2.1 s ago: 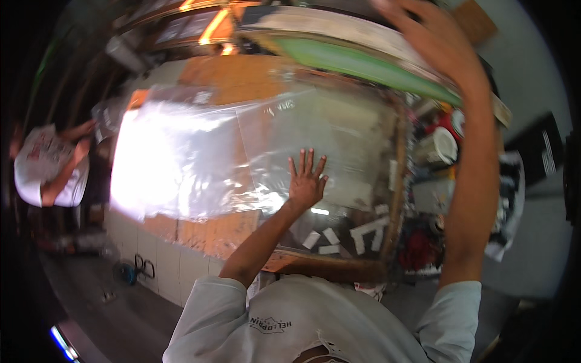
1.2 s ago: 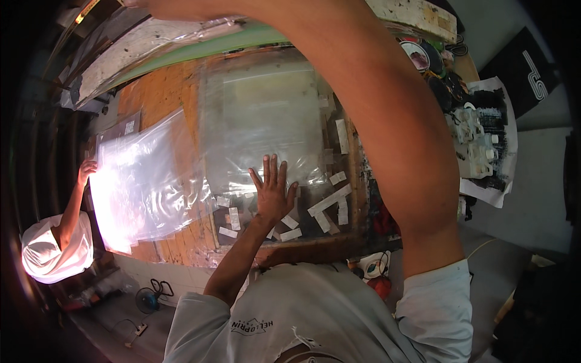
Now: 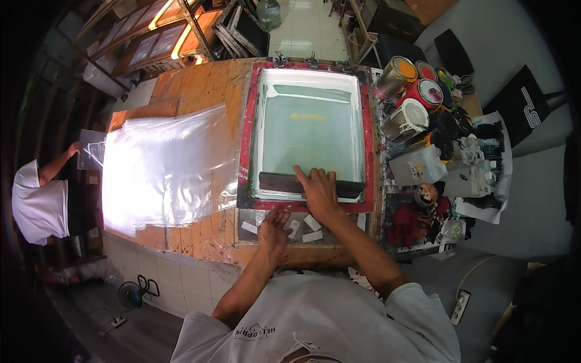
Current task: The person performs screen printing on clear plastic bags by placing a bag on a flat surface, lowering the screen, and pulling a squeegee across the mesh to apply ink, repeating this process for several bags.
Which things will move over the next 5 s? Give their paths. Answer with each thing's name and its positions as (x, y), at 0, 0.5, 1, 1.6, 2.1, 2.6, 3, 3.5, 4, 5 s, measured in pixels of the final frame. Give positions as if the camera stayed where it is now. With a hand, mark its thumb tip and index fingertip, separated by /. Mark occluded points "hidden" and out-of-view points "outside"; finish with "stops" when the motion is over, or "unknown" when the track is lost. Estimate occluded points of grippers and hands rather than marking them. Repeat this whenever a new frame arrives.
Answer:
red-framed printing screen: (309, 136) (307, 135) (308, 140) (320, 116) (332, 73) (340, 44) (308, 32) (312, 37) (335, 39) (308, 131)
dark squeegee: (310, 185) (310, 132) (308, 125) (328, 113) (322, 48) outside outside hidden hidden (317, 152)
clear plastic bag: hidden hidden hidden (307, 178) (305, 143) (271, 130) (160, 153) hidden hidden hidden
left hand: (272, 207)/(279, 208) (276, 210)/(279, 210) (270, 216)/(277, 213) (242, 159)/(253, 144) (267, 92)/(265, 86) (200, 117)/(199, 117) (136, 178)/(122, 182) (322, 164)/(320, 144) (317, 184)/(311, 163) (272, 212)/(281, 210)
right hand: (306, 188)/(296, 166) (307, 134)/(293, 115) (303, 133)/(291, 109) (282, 116)/(297, 67) unknown

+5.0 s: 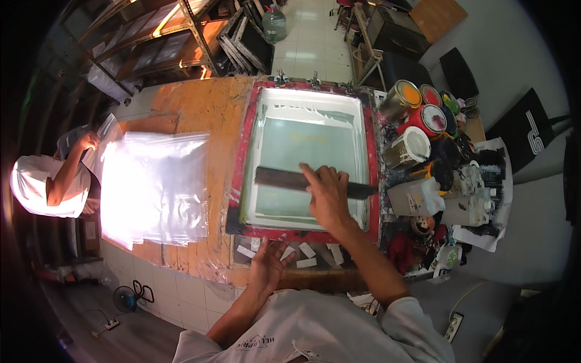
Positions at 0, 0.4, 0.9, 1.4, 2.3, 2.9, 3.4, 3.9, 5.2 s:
red-framed printing screen: (307, 159) (303, 159) (305, 161) (307, 160) (306, 160) (282, 154) (314, 105) (338, 70) (318, 68)
dark squeegee: (314, 182) (309, 101) (309, 201) (307, 215) (309, 160) (298, 142) hidden hidden hidden
clear plastic bag: hidden hidden hidden hidden hidden (290, 213) (303, 166) (264, 154) (235, 107)
left hand: (267, 239)/(276, 236) (273, 241)/(277, 241) (274, 238)/(280, 234) (272, 233)/(278, 229) (274, 240)/(279, 237) (261, 199)/(267, 173) (273, 116)/(271, 108) (204, 129)/(203, 129) (319, 200)/(315, 178)
right hand: (312, 187)/(303, 164) (309, 103)/(295, 87) (308, 206)/(291, 186) (303, 215)/(289, 196) (304, 169)/(293, 140) (300, 151)/(303, 118) unknown

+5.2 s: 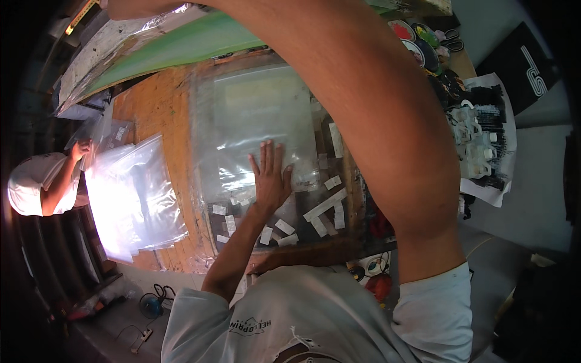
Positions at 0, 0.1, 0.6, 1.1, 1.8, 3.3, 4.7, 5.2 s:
red-framed printing screen: (191, 41) (194, 45) (208, 58) (247, 142) (266, 130) (191, 90) (234, 41) (210, 40)
dark squeegee: hidden hidden hidden (262, 183) (274, 180) (189, 55) outside outside
clear plastic bag: (263, 134) (263, 134) (266, 135) hidden hidden (150, 136) stops
clear plastic bag: hidden hidden hidden hidden hidden hidden (144, 203) (171, 183)
left hand: (290, 168)/(281, 146) (287, 178)/(276, 157) (290, 186)/(282, 166) (227, 233)/(229, 211) (244, 215)/(253, 211) (193, 112)/(200, 100) (119, 206)/(112, 208) (148, 192)/(129, 197)
right hand: (129, 7)/outside (128, 5)/outside (151, 4)/(180, 14) (240, 189)/(229, 165) (271, 181)/(250, 167) (162, 74)/(196, 31) outside outside

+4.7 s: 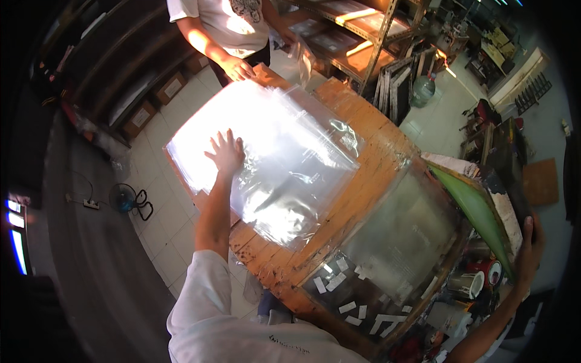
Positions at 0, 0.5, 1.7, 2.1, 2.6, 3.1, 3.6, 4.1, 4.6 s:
red-framed printing screen: (477, 209) (485, 210) (498, 236) (497, 245) (455, 271) (405, 242) stops
dark squeegee: (513, 204) (517, 195) hidden hidden (440, 294) (443, 204) (394, 282) (380, 291) (405, 255)
clear plastic bag: (259, 168) (330, 204) (425, 261) (421, 261) hidden hidden hidden hidden hidden
left hand: (237, 141)/(227, 131) (293, 179)/(275, 160) (379, 285)/(390, 268) (381, 286)/(391, 268) (374, 303)/(377, 282) (343, 287)/(345, 288) (351, 289)/(350, 285) stops
right hand: (528, 219)/(530, 212) (525, 215)/(531, 211) (528, 211)/(519, 211) (522, 222)/(510, 232) (427, 285)/(448, 272) (438, 208)/(442, 189) (385, 285)/(391, 266) (373, 289)/(381, 272) (400, 254)/(406, 238)

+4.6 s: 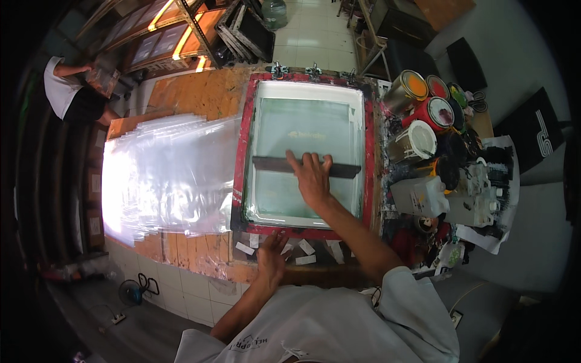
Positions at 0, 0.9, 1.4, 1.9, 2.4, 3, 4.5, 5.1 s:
red-framed printing screen: (305, 154) (305, 158) (298, 104) (290, 41) (290, 52) (321, 71) (318, 109) (307, 156)
dark squeegee: (307, 167) (311, 216) (310, 69) (302, 28) outside hidden (334, 78) (308, 211)
clear plastic bag: hidden hidden (298, 181) (300, 154) (171, 145) (171, 145) hidden hidden
left hand: (272, 234)/(278, 228) (270, 236)/(273, 231) (257, 116)/(258, 109) (276, 103)/(275, 101) (140, 160)/(135, 161) (327, 185)/(321, 159) (313, 214)/(307, 192) (268, 226)/(277, 225)
right hand: (302, 169)/(290, 152) (297, 220)/(287, 196) (265, 72)/(309, 49) outside/(339, 13) outside outside/(332, 28) (280, 74)/(307, 61) (305, 211)/(291, 191)

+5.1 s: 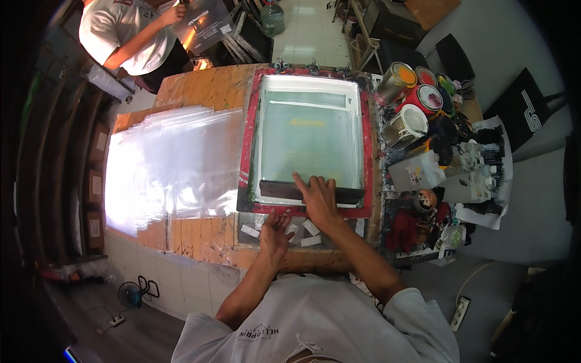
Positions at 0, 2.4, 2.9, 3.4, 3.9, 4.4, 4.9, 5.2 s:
red-framed printing screen: (309, 142) hidden (308, 40) (312, 46) (329, 44) (320, 56) (308, 139) (305, 142)
dark squeegee: (311, 192) hidden outside hidden hidden hidden (317, 155) (312, 87)
clear plastic bag: hidden (304, 137) (186, 143) (186, 143) hidden hidden hidden hidden
left hand: (272, 209)/(281, 211) (268, 92)/(265, 91) (151, 163)/(137, 161) (323, 169)/(322, 149) (316, 192)/(312, 172) (319, 195)/(315, 175) (271, 214)/(281, 213) (273, 219)/(281, 219)

